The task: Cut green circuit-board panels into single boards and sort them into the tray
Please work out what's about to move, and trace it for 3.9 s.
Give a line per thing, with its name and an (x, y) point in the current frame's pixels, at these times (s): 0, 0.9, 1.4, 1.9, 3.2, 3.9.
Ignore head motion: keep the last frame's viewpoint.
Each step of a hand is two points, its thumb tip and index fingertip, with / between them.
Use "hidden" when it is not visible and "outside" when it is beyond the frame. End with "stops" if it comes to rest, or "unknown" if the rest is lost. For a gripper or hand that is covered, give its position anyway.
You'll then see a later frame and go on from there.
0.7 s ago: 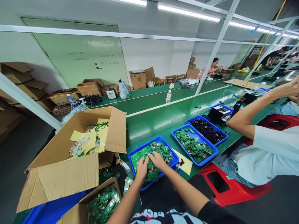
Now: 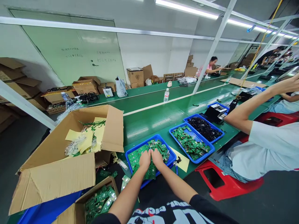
green circuit-board panel: (151, 171) (151, 171) (151, 171) (151, 171) (141, 173) (143, 171)
left hand: (150, 150)/(149, 155) (153, 150)/(153, 152) (153, 150)/(151, 150) (156, 145)/(155, 145) unknown
right hand: (152, 150)/(153, 152) (153, 148)/(153, 152) (153, 149)/(154, 151) (164, 145)/(165, 146) (146, 173)/(144, 169) (144, 158)/(144, 162)

